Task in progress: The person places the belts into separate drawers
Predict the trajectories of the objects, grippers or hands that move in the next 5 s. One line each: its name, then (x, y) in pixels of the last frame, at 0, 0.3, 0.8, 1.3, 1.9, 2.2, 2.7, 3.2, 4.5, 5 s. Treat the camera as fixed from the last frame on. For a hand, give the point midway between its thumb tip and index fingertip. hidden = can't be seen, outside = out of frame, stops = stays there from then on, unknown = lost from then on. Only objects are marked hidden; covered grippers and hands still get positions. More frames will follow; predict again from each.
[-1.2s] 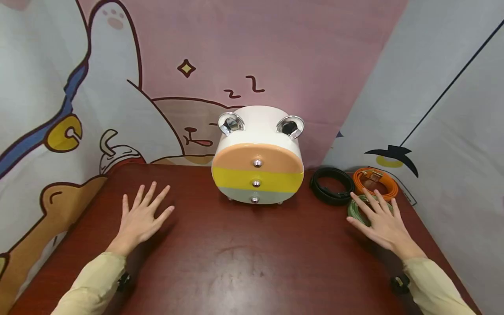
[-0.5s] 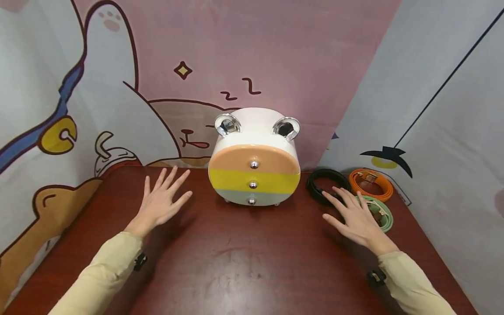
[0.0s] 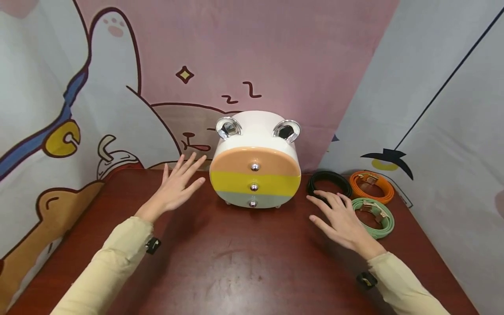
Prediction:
right hand: (314, 207) (310, 205) (307, 201) (299, 194) (284, 189) (273, 186) (271, 179) (265, 171) stops

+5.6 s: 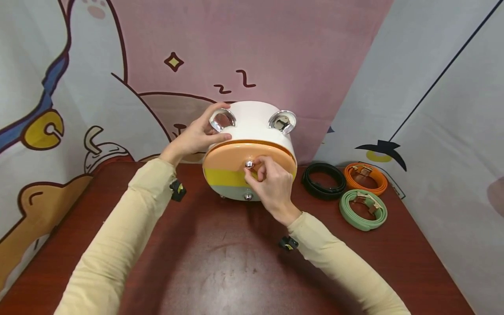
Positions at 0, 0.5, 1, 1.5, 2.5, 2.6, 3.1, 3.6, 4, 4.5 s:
peach drawer with silver knob: (249, 157) (249, 159) (250, 160) (250, 162) (250, 165) (250, 166) (250, 169) (250, 170) (250, 172) (249, 174)
right hand: (256, 166) (256, 170) (257, 173) (258, 176) (259, 185) (259, 185) (260, 189) (260, 193) (260, 196) (260, 202)

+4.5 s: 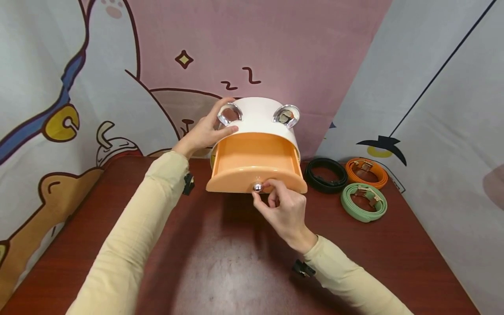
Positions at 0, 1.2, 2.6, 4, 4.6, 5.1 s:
right hand: (266, 190) (265, 203) (265, 206) (286, 200) (309, 181) (318, 176)

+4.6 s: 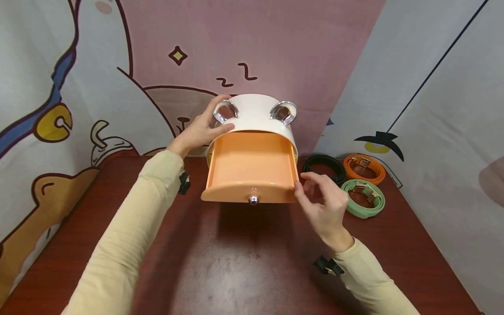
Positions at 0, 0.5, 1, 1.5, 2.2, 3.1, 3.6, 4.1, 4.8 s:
right hand: (307, 179) (316, 174) (316, 173) (319, 169) (340, 169) (381, 174) (381, 183) (381, 190) (379, 193)

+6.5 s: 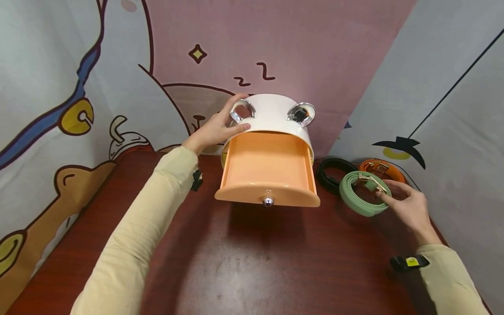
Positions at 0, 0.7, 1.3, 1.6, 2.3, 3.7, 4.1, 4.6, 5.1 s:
coiled green belt: (365, 193) (357, 184) (353, 179) (354, 176) (351, 169) (341, 164) (331, 164) (316, 164) (302, 161)
right hand: (387, 187) (380, 178) (375, 171) (376, 168) (375, 161) (363, 153) (353, 152) (337, 151) (323, 148)

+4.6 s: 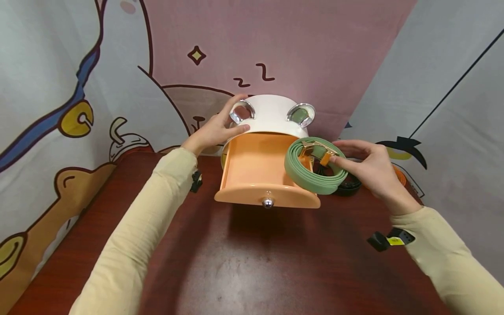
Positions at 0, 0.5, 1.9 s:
coiled green belt: (316, 165) (302, 162) (265, 159)
right hand: (337, 152) (323, 149) (289, 147)

